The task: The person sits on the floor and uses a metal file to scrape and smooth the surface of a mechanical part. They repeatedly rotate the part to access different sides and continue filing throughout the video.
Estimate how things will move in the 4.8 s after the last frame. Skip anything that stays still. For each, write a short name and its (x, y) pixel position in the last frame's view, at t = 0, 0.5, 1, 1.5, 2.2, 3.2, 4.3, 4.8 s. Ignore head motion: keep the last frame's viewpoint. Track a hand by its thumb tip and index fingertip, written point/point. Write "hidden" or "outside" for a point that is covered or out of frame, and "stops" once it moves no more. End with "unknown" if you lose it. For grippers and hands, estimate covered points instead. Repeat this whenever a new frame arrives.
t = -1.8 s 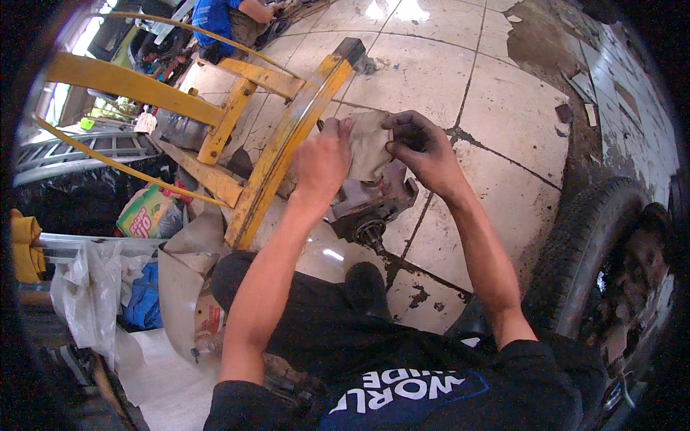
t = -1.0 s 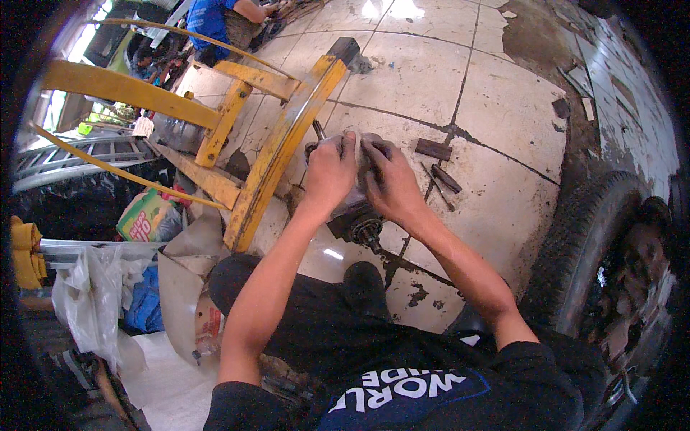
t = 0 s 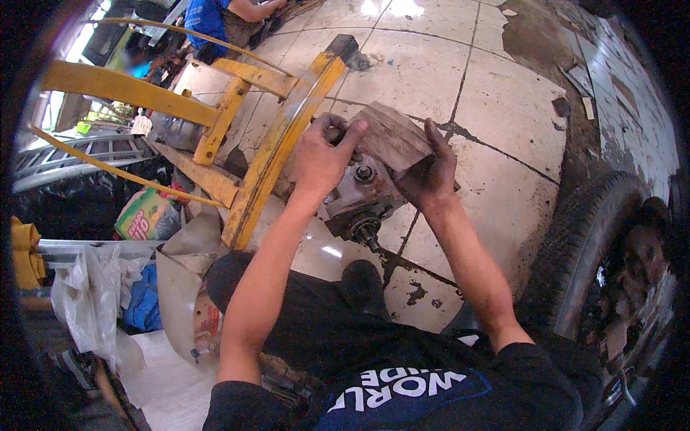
folded sheet of sandpaper: (392, 137) (405, 125) (381, 157) (380, 165) (381, 161) (410, 137) (381, 145) (372, 143)
left hand: (365, 126)/(345, 135) (363, 132)/(344, 132) (341, 140)/(315, 131) (328, 155)/(301, 143) (329, 151)/(306, 141) (340, 135)/(319, 129) (342, 140)/(332, 134) (336, 144)/(329, 136)
right hand: (422, 121)/(383, 114) (420, 118)/(403, 112) (376, 161)/(376, 147) (367, 173)/(372, 156) (367, 179)/(379, 168) (407, 134)/(414, 143) (374, 145)/(382, 154) (366, 145)/(363, 147)

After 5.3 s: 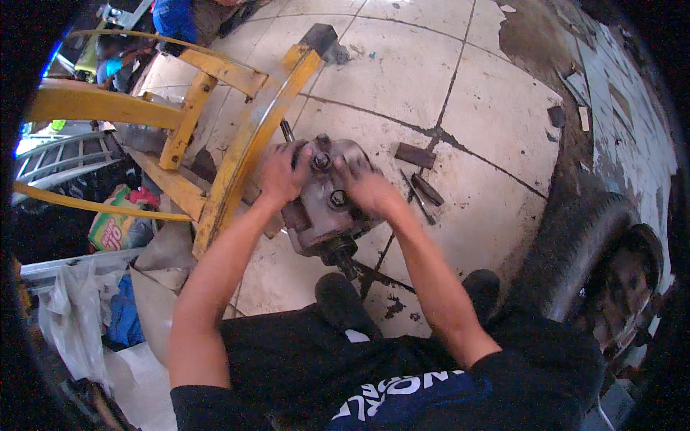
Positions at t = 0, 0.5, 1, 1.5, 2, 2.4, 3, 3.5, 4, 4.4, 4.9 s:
folded sheet of sandpaper: (354, 164) (365, 147) (360, 153) (361, 160) (364, 172) (362, 168) (370, 159) (386, 163) (357, 182) (362, 175) (364, 174)
left hand: (315, 149)/(309, 140) (314, 149)/(307, 142) (311, 150)/(304, 144) (309, 158)/(291, 137) (307, 207)/(286, 179) (270, 183)/(258, 193) (310, 209)/(277, 182) (330, 203)/(284, 170) (332, 196)/(279, 169) (356, 214)/(291, 162) (356, 217)/(302, 160)
right hand: (343, 164)/(352, 158) (347, 148)/(355, 155) (354, 164)/(363, 180) (351, 195)/(359, 170) (362, 184)/(363, 184) (362, 180)/(366, 184) (369, 183)/(371, 166) (382, 174)/(385, 163) (372, 210)/(348, 184) (389, 200)/(354, 178) (387, 195)/(358, 174)

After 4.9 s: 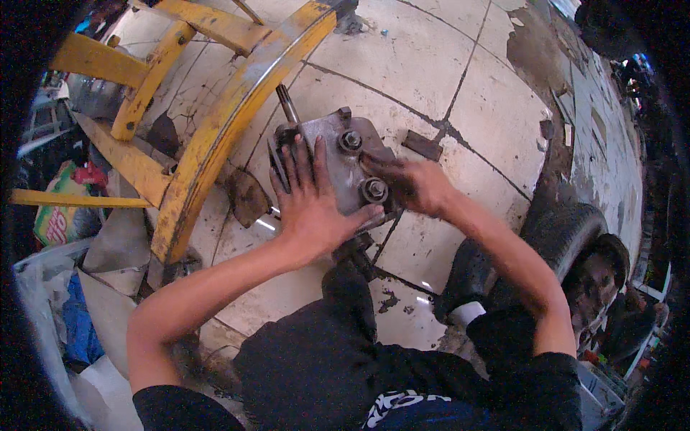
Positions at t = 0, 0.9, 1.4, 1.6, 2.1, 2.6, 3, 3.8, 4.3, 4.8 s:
folded sheet of sandpaper: (377, 163) (370, 158) (360, 176) (363, 174) (361, 160) (366, 176) (369, 181) (368, 176) (362, 179) (357, 175)
left hand: (376, 212)/(317, 138) (348, 166)/(317, 148) (337, 165)/(314, 158) (338, 163)/(316, 157) (342, 160)/(320, 155) (342, 162)/(316, 156) (343, 161)/(320, 153) (344, 159)/(316, 151) stops
right hand: (400, 188)/(372, 162) (379, 188)/(357, 165) (379, 191)/(355, 167) (380, 191)/(358, 166) (380, 191)/(355, 163) (388, 205)/(364, 170) (385, 202)/(361, 176) (392, 190)/(363, 179) (390, 189)/(359, 173) (392, 188)/(362, 173)

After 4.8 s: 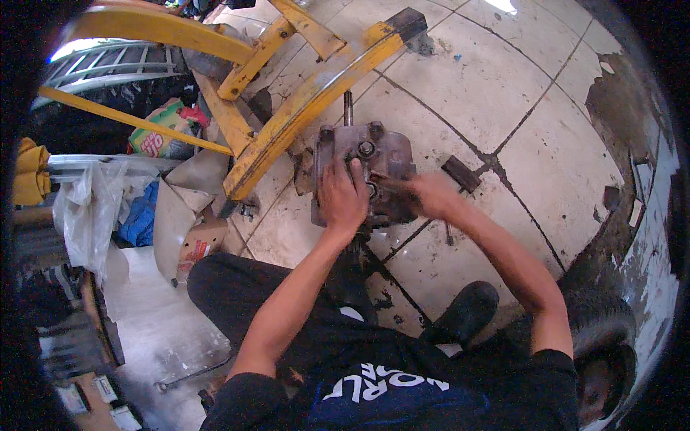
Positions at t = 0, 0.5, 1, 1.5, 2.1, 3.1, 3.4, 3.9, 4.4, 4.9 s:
folded sheet of sandpaper: (385, 179) (389, 162) (406, 174) (393, 163) (386, 175) (391, 174) (392, 178) (401, 166) (396, 189) (391, 194)
right hand: (414, 200)/(389, 179) (406, 194)/(388, 173) (419, 196)/(400, 170) (405, 198)/(386, 172) (410, 195)/(384, 169) (405, 192)/(384, 172) (414, 196)/(391, 177) (410, 184)/(398, 156) (398, 222)/(396, 181) (383, 230)/(382, 189)

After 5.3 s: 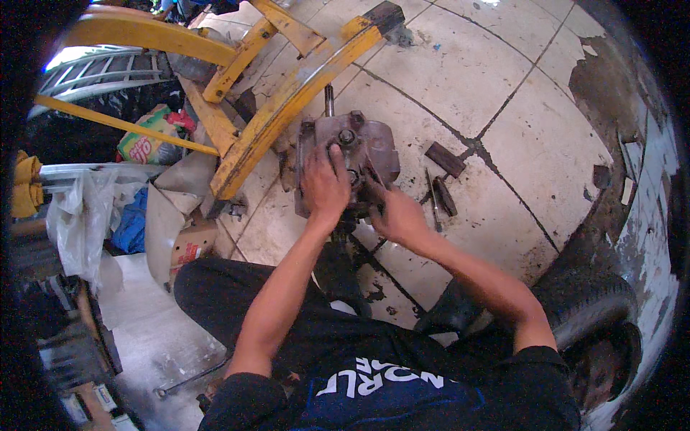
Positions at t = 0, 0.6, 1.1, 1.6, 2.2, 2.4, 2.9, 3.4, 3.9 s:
folded sheet of sandpaper: (372, 175) (367, 162) (373, 152) (374, 155) (374, 170) (403, 133) (386, 189) (395, 108) (385, 198)
left hand: (336, 148)/(326, 143) (339, 147)/(324, 140) (341, 147)/(323, 135) (340, 148)/(324, 138) (339, 147)/(324, 139) (337, 152)/(314, 138) (321, 156)/(302, 140) (362, 156)/(367, 137) (365, 171)/(370, 165)
right hand: (373, 213)/(370, 179) (382, 194)/(364, 173) (391, 188)/(380, 169) (388, 185)/(384, 171) (397, 192)/(373, 172) (403, 160)/(401, 143) (380, 200)/(386, 190) (398, 122)/(398, 127) (372, 199)/(377, 204)

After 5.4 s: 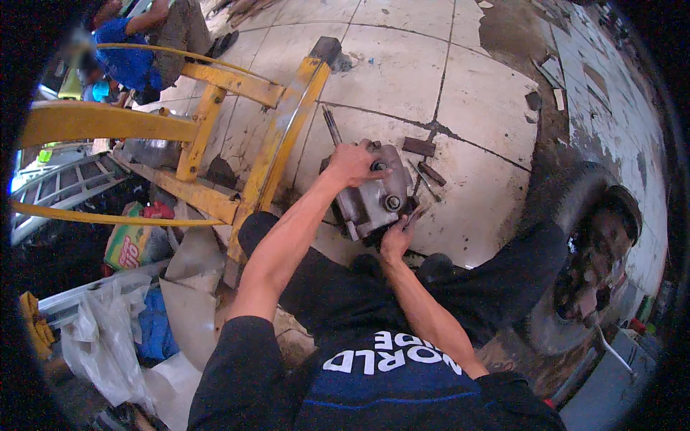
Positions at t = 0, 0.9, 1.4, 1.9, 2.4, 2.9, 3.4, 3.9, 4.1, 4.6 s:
folded sheet of sandpaper: (410, 220) hidden hidden (439, 195) (415, 173) (414, 171) (408, 163) (408, 163) (410, 162) (408, 168)
gray metal gearbox with shafts: (369, 194) (369, 188) (375, 192) (387, 196) (383, 190) (383, 191) (382, 187) (381, 190) stops
left hand: (389, 175)/(376, 158) (383, 167)/(373, 150) (379, 163)/(361, 157) (373, 170)/(353, 169) (410, 203)/(396, 175) (411, 207)/(397, 179) (410, 207)/(396, 178) (408, 203)/(393, 171) (414, 197)/(395, 164) (408, 202)/(394, 178)
right hand: (405, 214)/(415, 209) (390, 229)/(377, 222) (418, 214)/(410, 215) (436, 196)/(434, 204) (428, 197)/(427, 187) (423, 192)/(429, 191) (413, 188)/(420, 188) (413, 186)/(418, 185) (414, 183)/(419, 182) (413, 187)/(421, 192)

